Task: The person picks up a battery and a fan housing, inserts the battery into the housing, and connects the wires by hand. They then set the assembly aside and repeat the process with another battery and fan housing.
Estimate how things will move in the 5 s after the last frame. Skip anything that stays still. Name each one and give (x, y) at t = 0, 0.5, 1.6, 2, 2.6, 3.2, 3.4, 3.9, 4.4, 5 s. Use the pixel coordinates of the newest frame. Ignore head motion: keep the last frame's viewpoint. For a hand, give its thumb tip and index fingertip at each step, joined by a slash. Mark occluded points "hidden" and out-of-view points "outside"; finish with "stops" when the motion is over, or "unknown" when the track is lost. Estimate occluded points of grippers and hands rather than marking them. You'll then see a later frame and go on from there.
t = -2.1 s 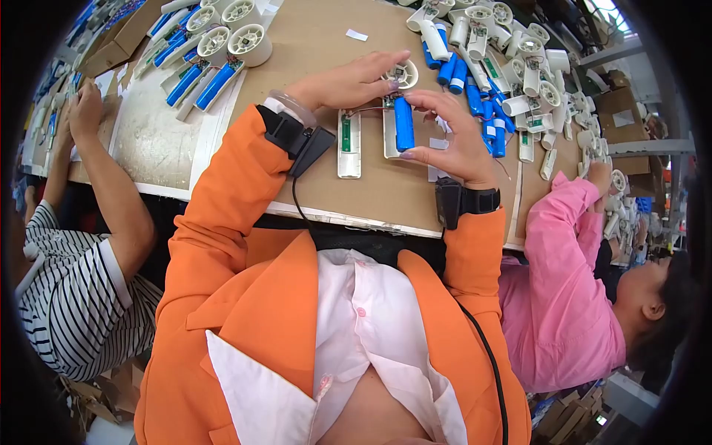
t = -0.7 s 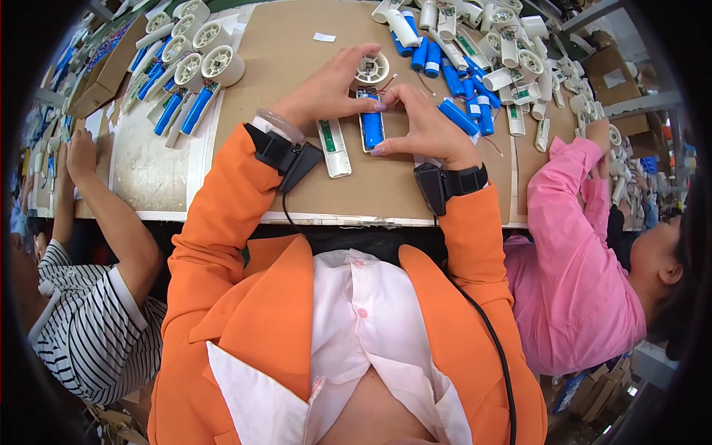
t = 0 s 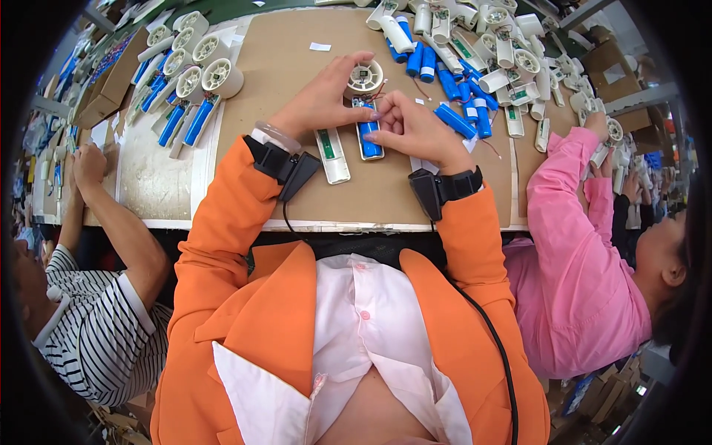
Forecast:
white fan housing with wired cover: (365, 97) (366, 97) (363, 97) (360, 98) (359, 99) (358, 100) (359, 100) (359, 100) (360, 100) (260, 98)
right hand: (371, 141)/(382, 120) (393, 95)/(391, 77) (387, 103)/(387, 97) (381, 100)/(381, 96) (387, 103)/(386, 97) (385, 108)/(380, 102) (388, 104)/(387, 99) (383, 105)/(383, 99) (408, 86)/(406, 79) (400, 89)/(401, 82)

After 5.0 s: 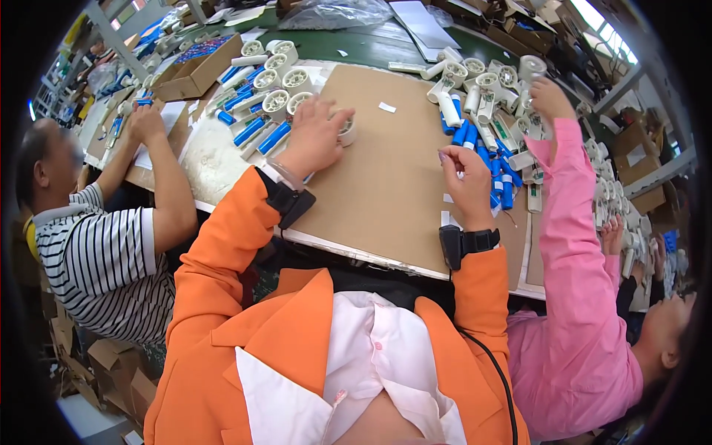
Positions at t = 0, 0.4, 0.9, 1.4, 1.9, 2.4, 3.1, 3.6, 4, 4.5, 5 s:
white fan housing with wired cover: (336, 133) (294, 132) (262, 127) (254, 131) stops
white fan housing with wired cover: hidden hidden (501, 96) (501, 96) (489, 91) (508, 101) (422, 128) (414, 146) (419, 147) stops
blue cylindrical battery: (489, 196) (489, 196) (489, 196) (489, 196) (489, 196) (489, 196) (489, 196) (489, 196) (474, 185) (446, 131) (424, 132)
left hand: (342, 146)/(355, 111) (294, 144)/(304, 109) (264, 141)/(279, 102) (403, 121)/(409, 97) (403, 123)/(407, 106) (411, 131)/(411, 110) (418, 176)/(419, 148) (400, 151)/(411, 114) (411, 162)/(418, 118) (426, 149)/(434, 133) (425, 140)/(433, 131)
right hand: (444, 157)/(446, 151) (442, 161)/(444, 156) (444, 157)/(445, 154) (446, 160)/(450, 151) (468, 110)/(483, 100) (500, 118)/(500, 101) (445, 155)/(444, 137) (444, 175)/(446, 163) (473, 189)/(476, 175) (448, 147)/(456, 127) (438, 153)/(442, 133)

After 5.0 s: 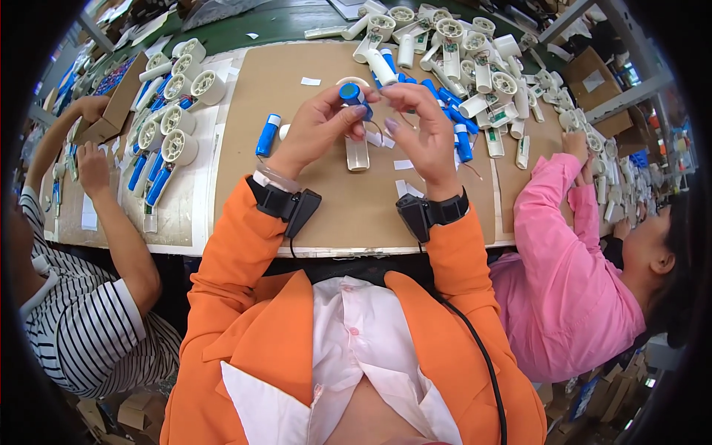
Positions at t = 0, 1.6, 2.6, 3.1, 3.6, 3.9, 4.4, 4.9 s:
blue cylindrical battery: (356, 101) (367, 119) (367, 118) (370, 123) (373, 113) (397, 115) (362, 137) (385, 128)
right hand: (378, 121)/(378, 98) (381, 115)/(375, 105) (387, 112)/(384, 111) (420, 106)/(419, 99) (376, 140)/(372, 114) (377, 122)/(383, 101) (370, 174)/(369, 107) (385, 164)/(389, 100)

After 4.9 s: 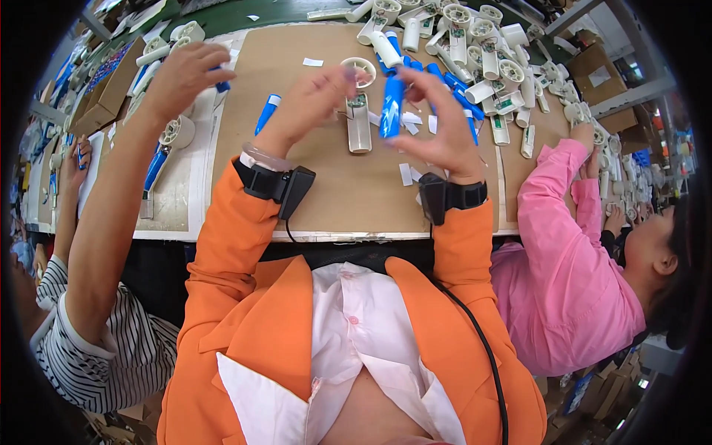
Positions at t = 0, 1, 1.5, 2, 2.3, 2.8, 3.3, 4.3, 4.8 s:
blue cylindrical battery: (392, 107) (370, 124) (369, 131) (365, 134) (366, 134) (366, 134) (363, 135) stops
left hand: (354, 87)/(361, 80) (355, 125)/(359, 60) (345, 120)/(359, 60) (351, 116)/(359, 65) (349, 114)/(357, 65) (346, 115)/(358, 69) (346, 116)/(358, 66) (364, 121)/(362, 63) (358, 98)/(351, 70)
right hand: (389, 146)/(395, 80) (379, 145)/(371, 101) (377, 157)/(369, 112) (374, 158)/(368, 114) (372, 156)/(367, 114) (371, 159)/(366, 114) (368, 159)/(367, 111) (361, 142)/(365, 110) (358, 131)/(369, 109)

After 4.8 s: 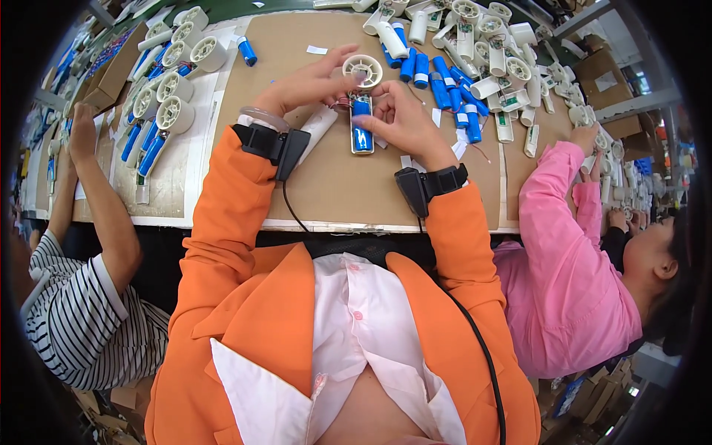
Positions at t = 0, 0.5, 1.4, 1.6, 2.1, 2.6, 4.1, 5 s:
left hand: (362, 85)/(356, 58) (347, 94)/(346, 96) (356, 99)/(362, 93) (355, 98)/(362, 90) (360, 97)/(360, 90) (360, 91)/(359, 86) (353, 85)/(369, 76) (355, 88)/(364, 79)
right hand: (360, 120)/(372, 99) (364, 112)/(379, 108) (373, 100)/(367, 106) (375, 99)/(369, 106) (379, 103)/(378, 94) (380, 103)/(378, 97) (378, 97)/(375, 91) (385, 97)/(380, 91)

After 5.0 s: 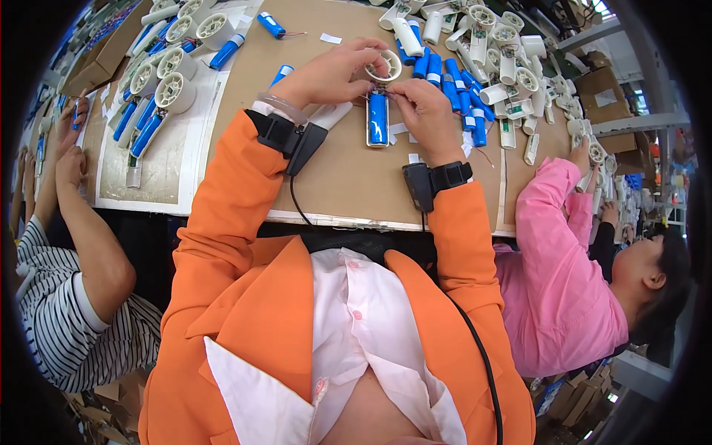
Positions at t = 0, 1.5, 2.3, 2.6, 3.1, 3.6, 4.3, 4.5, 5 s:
white fan housing with wired cover: (379, 88) (378, 86) (379, 86) (380, 86) (381, 86) (380, 87) (376, 93) (354, 121) (208, 97)
blue cylindrical battery: (377, 119) (373, 117) (378, 117) (378, 118) (378, 118) (376, 118) (363, 133) (327, 165) hidden
left hand: (367, 81)/(378, 73) (369, 85)/(378, 79) (369, 83)/(381, 71) (368, 83)/(381, 71) (368, 83)/(381, 70) (369, 86)/(385, 68) (382, 105)/(381, 57) (358, 134)/(369, 81) (224, 104)/(228, 52)
right hand: (396, 93)/(392, 87) (386, 91)/(387, 82) (392, 94)/(392, 87) (399, 94)/(396, 87) (397, 93)/(395, 87) (399, 94)/(395, 86) (423, 78)/(421, 70) (419, 79)/(418, 71) (408, 79)/(409, 73)

